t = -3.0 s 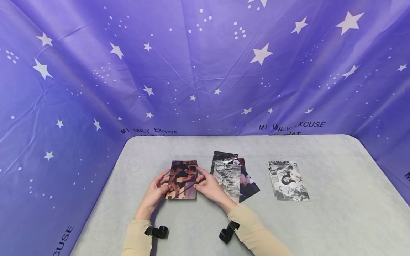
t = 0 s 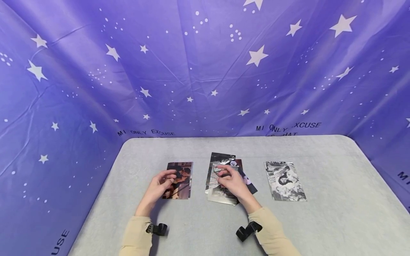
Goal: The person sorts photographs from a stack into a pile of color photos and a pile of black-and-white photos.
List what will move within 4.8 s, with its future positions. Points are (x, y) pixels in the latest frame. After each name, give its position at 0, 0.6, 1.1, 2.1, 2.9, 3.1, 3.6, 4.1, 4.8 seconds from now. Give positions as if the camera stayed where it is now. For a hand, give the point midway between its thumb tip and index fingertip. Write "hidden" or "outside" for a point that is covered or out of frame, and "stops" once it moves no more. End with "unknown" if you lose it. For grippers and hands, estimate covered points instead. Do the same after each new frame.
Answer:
light black-and-white group photo: (223, 184) (223, 184) (223, 184) (223, 184) (225, 182) (226, 182) (229, 182) (232, 181) (240, 180)
left hand: (175, 177) (184, 176) (193, 178) (207, 181) (212, 180) (212, 180) (217, 181) (219, 181) (228, 180)
right hand: (220, 174) (231, 174) (238, 175) (243, 182) (241, 182) (242, 180) (246, 180) (248, 180) (255, 178)

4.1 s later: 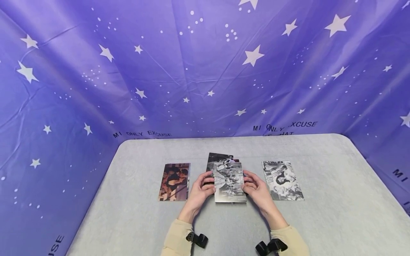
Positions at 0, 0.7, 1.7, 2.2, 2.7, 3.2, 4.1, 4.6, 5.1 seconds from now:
light black-and-white group photo: (229, 182) (237, 180) (253, 178) (263, 179) (275, 179) (283, 180) stops
left hand: (217, 182) (226, 181) (241, 177) (252, 177) (263, 176) (272, 179) (268, 178) (258, 174) (246, 173)
right hand: (246, 180) (253, 178) (270, 176) (279, 177) (290, 176) (300, 180) (301, 178) (297, 175) (286, 173)

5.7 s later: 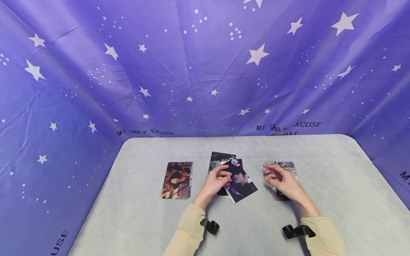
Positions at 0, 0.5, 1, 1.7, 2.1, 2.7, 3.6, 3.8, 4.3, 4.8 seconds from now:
purple portrait photo: (236, 180) (236, 180) (236, 182) (233, 182) (232, 180) (230, 180) (219, 180) (217, 181) (209, 182) (201, 183)
left hand: (232, 173) (223, 180) (221, 183) (217, 182) (216, 182) (214, 181) (205, 179) (203, 180) (197, 181) (189, 182)
right hand: (268, 174) (257, 176) (250, 175) (249, 176) (248, 176) (245, 175) (233, 175) (231, 176) (224, 177) (216, 178)

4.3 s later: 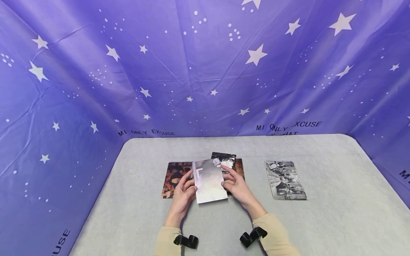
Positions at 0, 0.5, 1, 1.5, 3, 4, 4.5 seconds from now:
purple portrait photo: (209, 181) (202, 182) (192, 184) (184, 183) (176, 181) stops
left hand: (197, 180) (189, 182) (179, 184) (172, 184) (165, 181) (168, 179) (178, 179)
right hand: (224, 176) (216, 177) (206, 179) (199, 180) (191, 178) (206, 173) (221, 171)

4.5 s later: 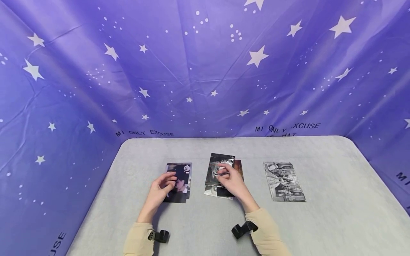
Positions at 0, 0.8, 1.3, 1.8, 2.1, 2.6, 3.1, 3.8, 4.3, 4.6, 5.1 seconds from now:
dark black-and-white photo: (221, 171) (221, 171) (221, 171) (221, 172) (220, 174) (226, 177) (232, 178) (244, 179) (252, 179) (258, 179) (270, 178)
left hand: (177, 180) (200, 176) (206, 172) (208, 174) (209, 175) (214, 178) (221, 179) (234, 181) (242, 180) (248, 180) (261, 181)
right hand: (220, 172) (240, 171) (239, 172) (239, 173) (239, 173) (244, 176) (249, 178) (260, 178) (267, 182) (273, 182) (285, 180)

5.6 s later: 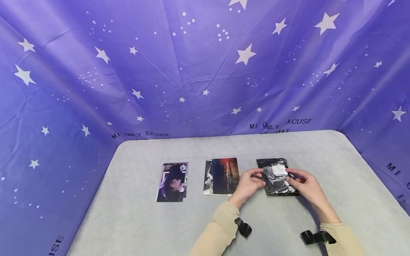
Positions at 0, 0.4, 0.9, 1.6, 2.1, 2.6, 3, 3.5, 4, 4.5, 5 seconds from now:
red and blue sunset photo: (226, 176) (226, 176) (226, 176) (226, 176) (226, 176) (226, 176) (221, 179) (221, 178) (217, 179) (210, 177) (200, 175)
left hand: (269, 179) (271, 180) (271, 181) (253, 177) (229, 175) (215, 175) (213, 176) (214, 174) (213, 176) (206, 175) (197, 174)
right hand: (291, 175) (293, 177) (292, 180) (284, 177) (265, 175) (250, 178) (243, 178) (239, 177) (237, 175) (229, 174) (219, 172)

